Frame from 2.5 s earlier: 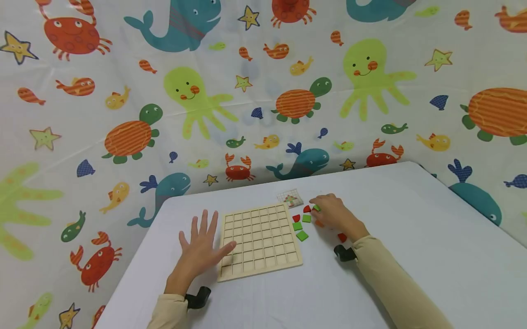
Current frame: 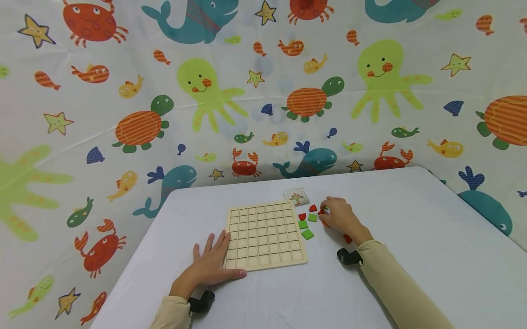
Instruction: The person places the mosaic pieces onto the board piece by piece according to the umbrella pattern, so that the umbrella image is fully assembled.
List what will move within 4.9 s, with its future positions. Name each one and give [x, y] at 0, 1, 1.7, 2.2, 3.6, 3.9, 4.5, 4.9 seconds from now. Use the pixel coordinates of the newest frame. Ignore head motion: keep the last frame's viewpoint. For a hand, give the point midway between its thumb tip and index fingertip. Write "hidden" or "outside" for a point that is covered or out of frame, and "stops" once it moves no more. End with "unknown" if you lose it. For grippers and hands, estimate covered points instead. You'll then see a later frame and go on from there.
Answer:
red triangle mosaic piece: [321, 212] [314, 207] [276, 207] [264, 211] [261, 217] stops
right hand: [316, 215] [307, 210] [271, 210] [259, 214] [259, 217] [261, 214] [275, 201] [293, 196]

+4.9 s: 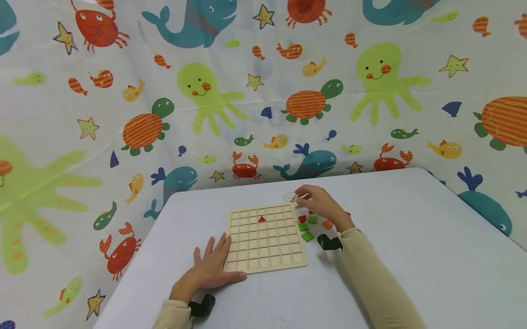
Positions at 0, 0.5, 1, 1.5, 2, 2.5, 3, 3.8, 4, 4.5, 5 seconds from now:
red quarter-circle mosaic piece: [311, 212] [311, 212] [314, 206] [314, 205] [312, 202] [307, 210] [306, 207] [277, 210] [268, 212] [252, 219] [253, 226]
right hand: [292, 198] [307, 204] [308, 211] [307, 211] [303, 207] [304, 212] [304, 206] [274, 209] [265, 210] [249, 217] [248, 223]

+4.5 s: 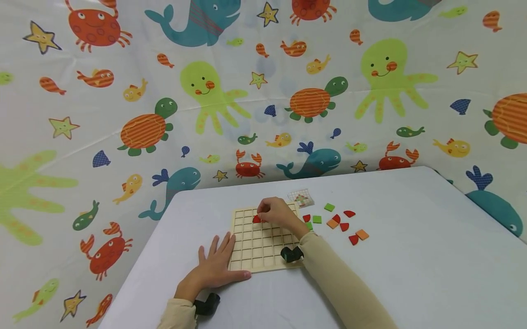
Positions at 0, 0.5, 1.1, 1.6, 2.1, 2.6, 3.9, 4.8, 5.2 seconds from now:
green square mosaic piece: [329, 207] [329, 207] [329, 207] [329, 207] [329, 207] [329, 207] [329, 209] [312, 202] [289, 202]
right hand: [253, 217] [252, 223] [252, 226] [264, 209] [303, 195] [325, 197] [326, 212] [307, 201] [284, 202]

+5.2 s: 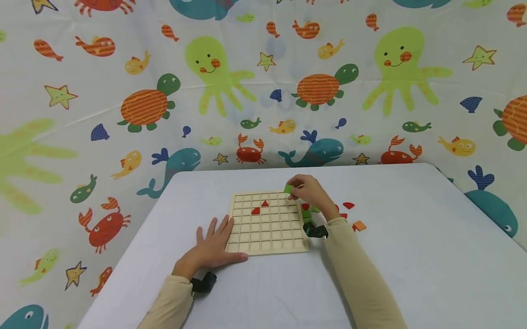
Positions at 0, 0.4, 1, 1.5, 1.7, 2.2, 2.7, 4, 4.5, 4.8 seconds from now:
green square mosaic piece: [289, 189] [273, 197] [266, 210] stops
red quarter-circle mosaic piece: [306, 207] [306, 207] [306, 207] [306, 207] [306, 207] [306, 207] [306, 207] [308, 204] [307, 193] [298, 197]
right hand: [284, 188] [269, 197] [263, 208] [260, 208] [260, 208] [269, 196] [300, 186] [303, 209] [298, 198] [291, 194]

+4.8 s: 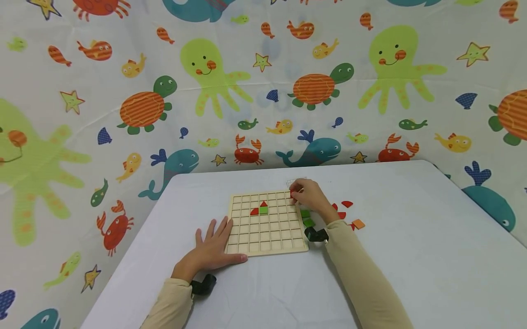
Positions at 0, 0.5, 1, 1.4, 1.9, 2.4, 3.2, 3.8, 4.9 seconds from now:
red quarter-circle mosaic piece: [293, 195] [278, 202] [274, 208] stops
right hand: [286, 193] [272, 199] [267, 205] [265, 206] [266, 208] [272, 199] [300, 191] [344, 206] [348, 205]

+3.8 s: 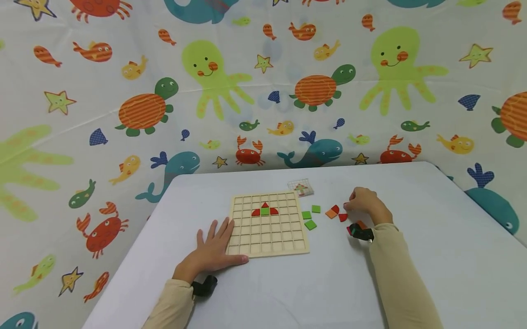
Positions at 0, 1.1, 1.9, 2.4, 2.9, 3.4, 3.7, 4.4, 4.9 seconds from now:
red quarter-circle mosaic piece: [348, 205] [351, 203] [325, 190] [296, 190] [267, 193] [250, 204] [247, 213] [245, 222] [246, 222]
right hand: [345, 208] [349, 207] [322, 188] [292, 187] [265, 192] [246, 202] [242, 211] [242, 218] [242, 220]

